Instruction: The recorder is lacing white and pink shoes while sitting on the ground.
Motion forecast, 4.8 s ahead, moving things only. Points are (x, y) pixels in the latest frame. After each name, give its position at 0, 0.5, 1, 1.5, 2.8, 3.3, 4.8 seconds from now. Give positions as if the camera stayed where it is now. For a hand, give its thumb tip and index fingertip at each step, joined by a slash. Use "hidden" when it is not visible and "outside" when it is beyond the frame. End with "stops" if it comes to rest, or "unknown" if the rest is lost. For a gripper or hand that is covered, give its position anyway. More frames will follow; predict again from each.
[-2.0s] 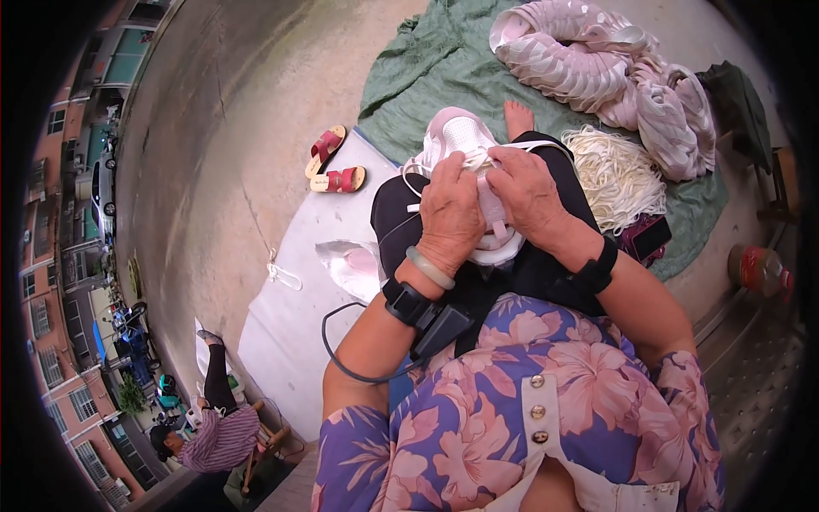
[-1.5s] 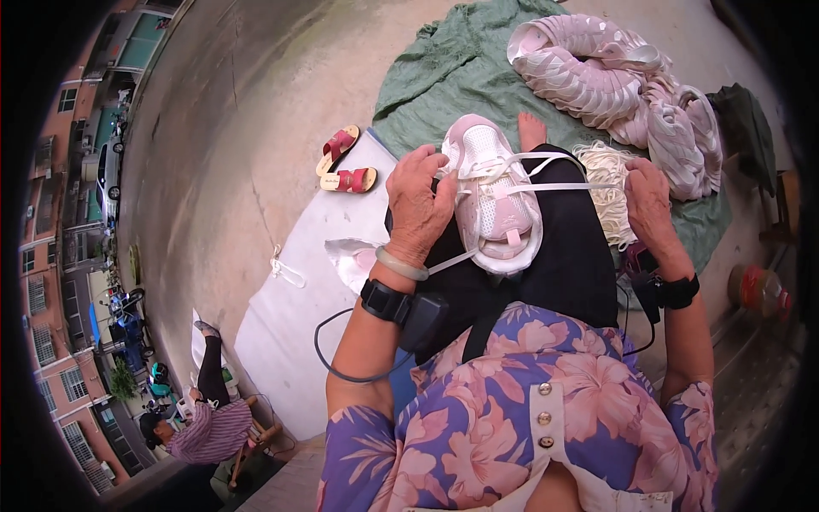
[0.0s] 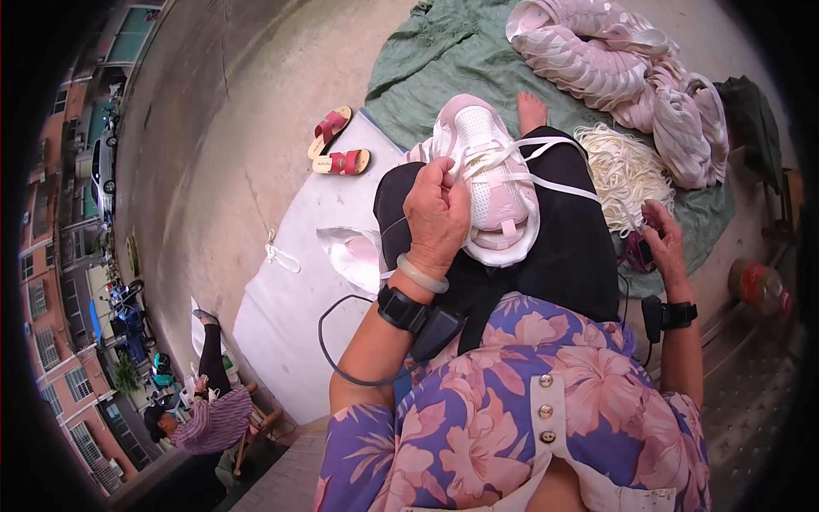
left hand: (458, 185)/(456, 167) (474, 186)/(471, 168) (492, 175)/(492, 170) (489, 179)/(489, 176) (491, 178)/(491, 165) (499, 172)/(500, 166) (459, 197)/(455, 170)
right hand: (645, 225)/(647, 204) (511, 205)/(523, 151) (522, 190)/(527, 163) (523, 151)/(525, 148) (509, 168)/(512, 168) (513, 165)/(519, 163) (527, 154)/(519, 135)

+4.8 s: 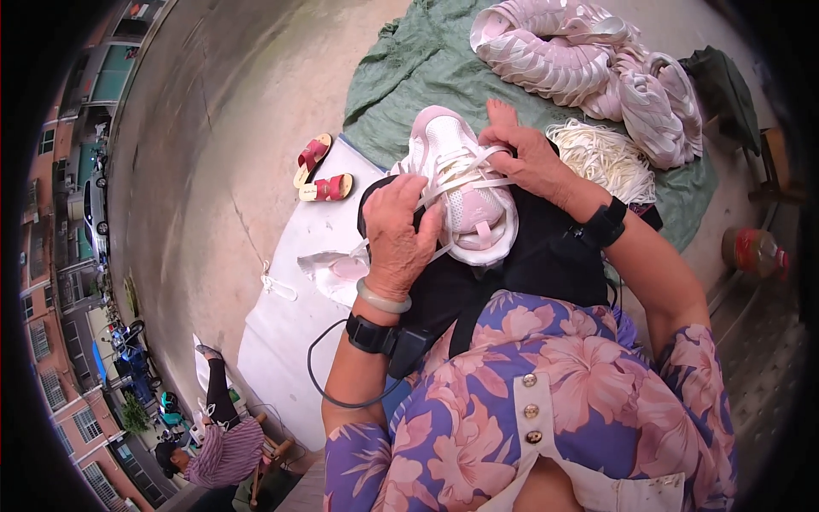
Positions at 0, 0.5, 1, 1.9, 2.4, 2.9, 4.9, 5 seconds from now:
flat white shoelace: (461, 169) (461, 170) (458, 171) (448, 184) (475, 180) (471, 172) (460, 168) (461, 168)
left hand: (432, 206)/(425, 181) (460, 208)/(451, 176) (440, 197)/(429, 204) (348, 240)/(346, 257) (406, 208)/(414, 214) (444, 195)/(443, 193) (455, 203)/(455, 187) (455, 203)/(454, 187)
right hand: (493, 157)/(484, 140) (477, 168)/(494, 173) (478, 163)/(497, 164) (445, 159)/(450, 166) outside unknown

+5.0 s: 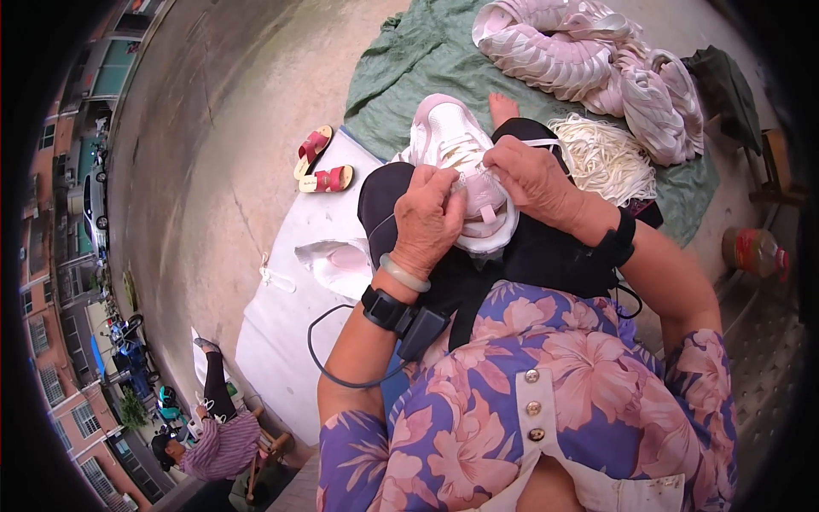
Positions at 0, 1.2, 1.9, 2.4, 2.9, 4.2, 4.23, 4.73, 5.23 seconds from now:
left hand: (457, 191)/(456, 175) (459, 192)/(464, 181) (452, 194)/(457, 175) (450, 190)/(456, 170) (461, 169)/(455, 171) (404, 201)/(407, 195) (396, 202)/(399, 197) (388, 208)/(389, 201) (345, 223)/(345, 217)
right hand: (498, 169)/(492, 159) (499, 185)/(498, 172) (483, 176)/(481, 170) (484, 175)/(483, 166) (476, 168)/(481, 166) (507, 139)/(499, 136) (503, 142)/(497, 138) (496, 157)/(498, 155) (507, 159)/(509, 149)

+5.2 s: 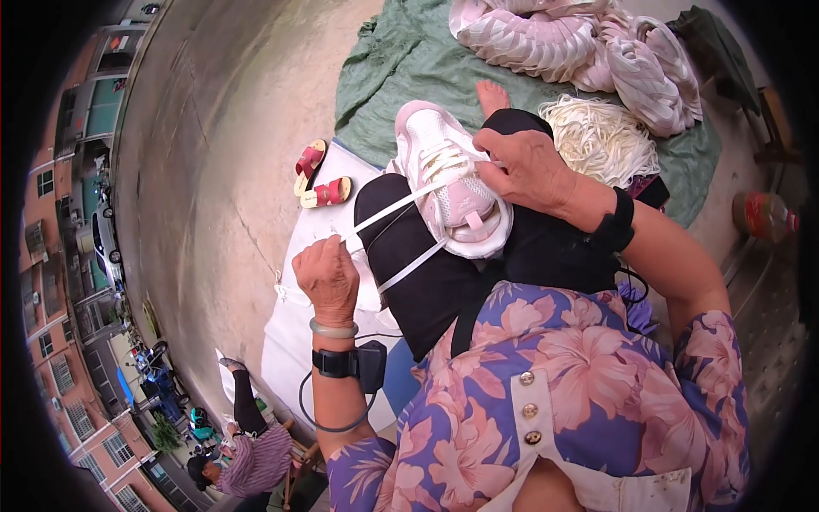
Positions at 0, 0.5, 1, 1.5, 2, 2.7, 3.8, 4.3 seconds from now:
left hand: (340, 243)/(339, 237) (303, 301)/(302, 298) (268, 288)/(281, 295) (402, 188)/(410, 204) (404, 197)/(405, 199) (413, 198)/(413, 192) (414, 188)/(403, 174) (444, 206)/(415, 188)
right hand: (490, 159)/(491, 148) (566, 145)/(560, 139) (662, 95)/(660, 109) (475, 161)/(474, 172) (485, 151)/(482, 153) (485, 156)/(481, 154) (486, 173)/(489, 162) (469, 193)/(465, 185)

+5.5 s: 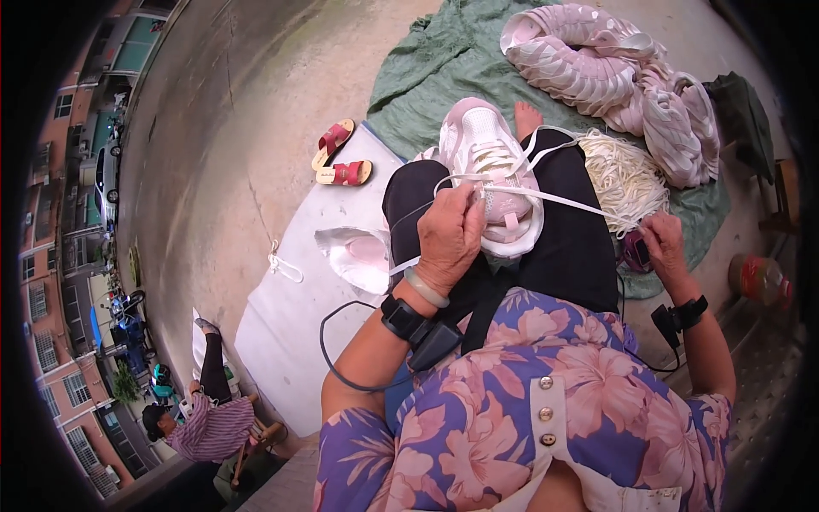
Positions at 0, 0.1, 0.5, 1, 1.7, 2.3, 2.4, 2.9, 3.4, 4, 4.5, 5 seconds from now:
flat white shoelace: (494, 172) (493, 171) (490, 171) (489, 171) (501, 160) (508, 162) (507, 160) (477, 178) (483, 175) stops
left hand: (476, 203)/(472, 182) (467, 200)/(458, 186) (440, 181)/(437, 174) (433, 155)/(445, 187) (500, 189)/(500, 177) (504, 185)/(506, 177) (503, 188)/(504, 181) (324, 285)/(323, 282) (448, 222)/(445, 208) (454, 241)/(451, 244) (445, 228)/(442, 228) (437, 217)/(431, 221)
right hand: (642, 229)/(646, 228) (627, 237)/(630, 234) (572, 215)/(568, 191) (564, 212)/(561, 206) (519, 200)/(521, 168) (516, 193)/(514, 175) (518, 193)/(514, 172) (519, 196)/(518, 171) (527, 220)/(537, 187) (567, 196)/(564, 189) (583, 188)/(577, 178) (583, 203)/(582, 197)

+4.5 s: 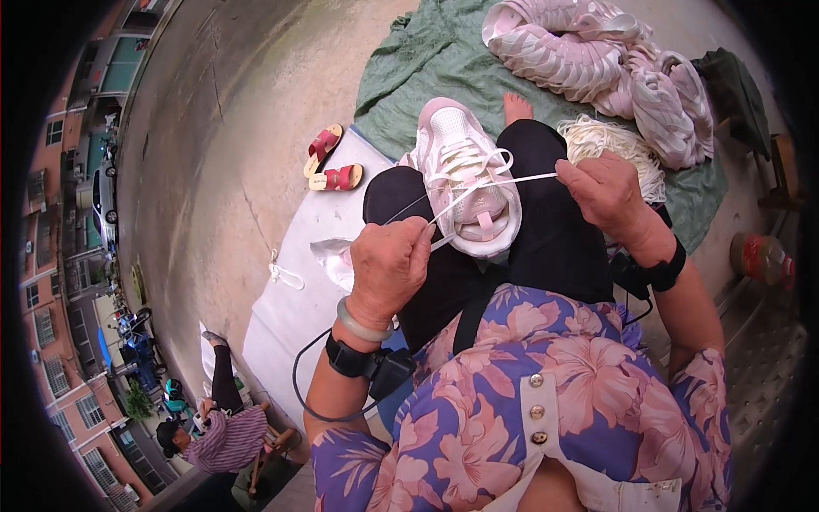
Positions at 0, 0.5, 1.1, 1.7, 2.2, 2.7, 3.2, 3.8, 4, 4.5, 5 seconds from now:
left hand: (429, 231)/(426, 232) (421, 221)/(415, 226) (350, 252)/(355, 266) (415, 176)/(425, 177) (422, 199)/(429, 201) (434, 200)/(437, 198) (433, 199)/(438, 202) (442, 193)/(446, 195) (443, 192)/(446, 195) (455, 191)/(450, 199) (442, 184)/(446, 199)
right hand: (570, 180)/(563, 171) (572, 195)/(571, 189) (620, 188)/(617, 207) (517, 171)/(513, 175) (516, 173)/(513, 177) (518, 184)/(515, 173) (519, 173)/(525, 173) (512, 188)/(522, 196) (484, 210)/(482, 217) (472, 203)/(464, 200) (492, 209)/(493, 212)

